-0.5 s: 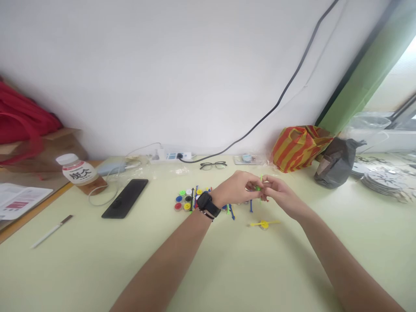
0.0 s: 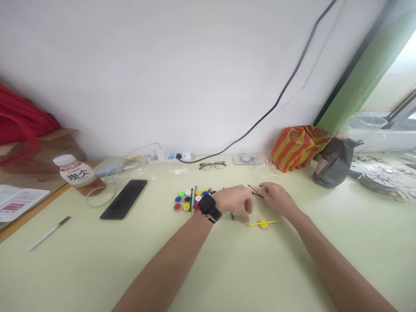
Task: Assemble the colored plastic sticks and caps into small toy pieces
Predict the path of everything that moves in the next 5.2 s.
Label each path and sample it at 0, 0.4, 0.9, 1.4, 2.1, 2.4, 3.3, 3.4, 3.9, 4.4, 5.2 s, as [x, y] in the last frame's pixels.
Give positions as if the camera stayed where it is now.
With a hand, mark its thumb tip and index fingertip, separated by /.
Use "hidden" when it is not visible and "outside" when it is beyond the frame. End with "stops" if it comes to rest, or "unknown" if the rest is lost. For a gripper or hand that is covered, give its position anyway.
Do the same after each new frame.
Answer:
green plastic cap: [248, 212] [242, 211] [236, 208] stops
green plastic stick: [258, 190] [257, 192] [255, 192] [250, 192] [252, 198] hidden hidden hidden hidden hidden hidden
yellow plastic cap: [263, 224] [263, 224] [263, 224] [263, 224] [263, 224] [256, 200] [248, 206] [247, 207] [243, 210] stops
yellow plastic stick: [265, 223] [265, 223] [265, 223] [265, 223] [259, 224] [254, 197] [264, 189] [261, 190] [256, 191] hidden hidden
bunch of red, black and white sticks: [256, 192] [257, 195] [256, 195] [251, 193] [250, 196] [250, 196] [252, 198] [252, 198] [253, 199] [247, 198] [244, 199]
left hand: [248, 223]/[248, 217] [243, 213]/[246, 202] [244, 201]/[248, 197] [242, 210]/[244, 206] [236, 201]/[243, 198] [246, 184]/[248, 182] [262, 219]/[259, 214] [259, 221]/[258, 217] [253, 210]/[254, 198] [239, 191]/[240, 187] [241, 205]/[238, 196]
right hand: [264, 190]/[259, 190] [252, 196]/[253, 192] [252, 198]/[250, 192] [254, 198]/[251, 198] [269, 228]/[268, 223] [259, 207]/[256, 204] [264, 191]/[261, 189] [262, 193]/[259, 192] [253, 196]/[249, 193] [249, 199]/[245, 198] [247, 201]/[242, 197]

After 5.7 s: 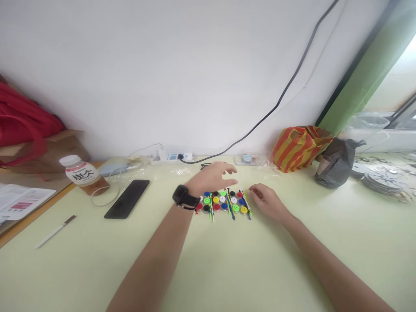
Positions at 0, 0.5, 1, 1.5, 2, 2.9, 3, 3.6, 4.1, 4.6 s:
left hand: [238, 182]/[238, 174] [169, 187]/[162, 199] [176, 191]/[165, 202] [175, 189]/[165, 201] [177, 190]/[167, 203] [178, 192]/[170, 205] [176, 190]/[172, 202] [176, 195]/[180, 185] stops

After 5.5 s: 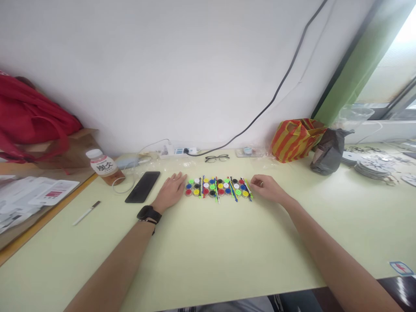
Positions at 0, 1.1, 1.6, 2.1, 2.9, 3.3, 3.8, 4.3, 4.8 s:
yellow plastic cap: [245, 193] [245, 193] [245, 193] [237, 201] [222, 217] stops
yellow plastic stick: [248, 188] hidden hidden hidden [249, 185] [250, 186] [263, 172] [222, 214] [222, 215]
left hand: [184, 183]/[187, 176] [184, 183]/[187, 176] [183, 183]/[187, 176] [184, 177]/[185, 168] [224, 223]/[225, 219] [224, 223]/[224, 218] [226, 224]/[224, 213] [218, 210]/[223, 205] [215, 211]/[222, 209]
right hand: [252, 186]/[252, 188] [248, 189]/[248, 191] [250, 196]/[248, 196] [245, 193]/[245, 193] [252, 187]/[252, 189] [254, 188]/[253, 190] [259, 177]/[260, 179] [227, 212]/[228, 216] [227, 213]/[228, 214]

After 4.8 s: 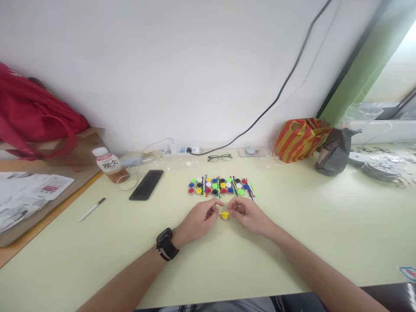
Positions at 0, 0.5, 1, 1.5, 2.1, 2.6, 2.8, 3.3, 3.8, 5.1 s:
green plastic cap: [241, 192] [241, 192] [241, 192] [241, 192] [241, 192] [241, 192] [241, 192] [241, 192] [241, 192] [248, 228]
green plastic stick: [252, 189] [252, 189] [252, 189] [253, 190] [253, 191] hidden hidden hidden hidden [253, 220]
left hand: [218, 210]/[224, 208] [218, 221]/[224, 220] [217, 211]/[224, 200] [213, 202]/[216, 198] [212, 200]/[212, 203] [211, 199]/[212, 202] [211, 198]/[212, 202] [212, 201]/[213, 204] stops
right hand: [229, 211]/[230, 212] [230, 211]/[231, 214] [233, 205]/[231, 198] [253, 182]/[264, 200] [256, 189]/[259, 195] [256, 191]/[257, 196] [259, 191]/[259, 194] [259, 189]/[261, 191] [256, 189]/[259, 192] [259, 212]/[262, 215]

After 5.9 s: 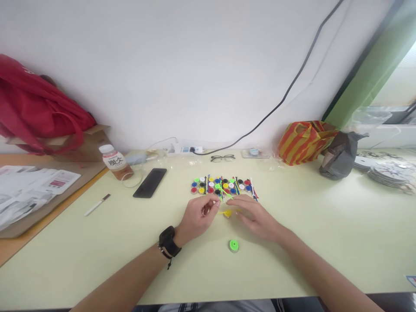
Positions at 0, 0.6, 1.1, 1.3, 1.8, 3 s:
green plastic cap: [233, 245] [233, 245] [226, 220] [226, 217] [226, 219] [227, 216]
green plastic stick: [225, 193] hidden hidden hidden [224, 214] [220, 217]
yellow plastic cap: [228, 213] [241, 200] [272, 186] [269, 188] stops
yellow plastic stick: [226, 211] [238, 199] [265, 186] [270, 181] [269, 187] [269, 187]
left hand: [218, 204]/[220, 206] [231, 230]/[231, 216] [229, 226]/[231, 221] [228, 221]/[229, 213] [228, 227]/[231, 203] [229, 220]/[228, 214]
right hand: [238, 213]/[226, 206] [243, 201]/[240, 200] [267, 189]/[266, 190] [270, 183]/[269, 184] [236, 210]/[237, 210] [235, 211]/[233, 209]

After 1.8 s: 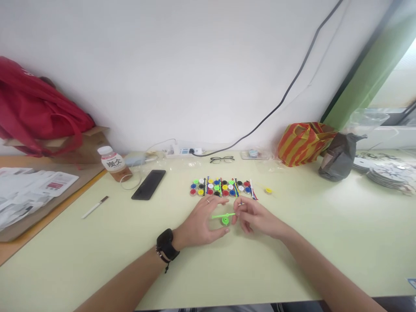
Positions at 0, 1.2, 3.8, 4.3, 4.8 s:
left hand: [227, 229]/[231, 205] [228, 222]/[228, 216] unknown
right hand: [235, 212]/[237, 212] [235, 213]/[233, 211] [238, 206]/[245, 220] [236, 211]/[232, 210] [234, 223]/[226, 222]

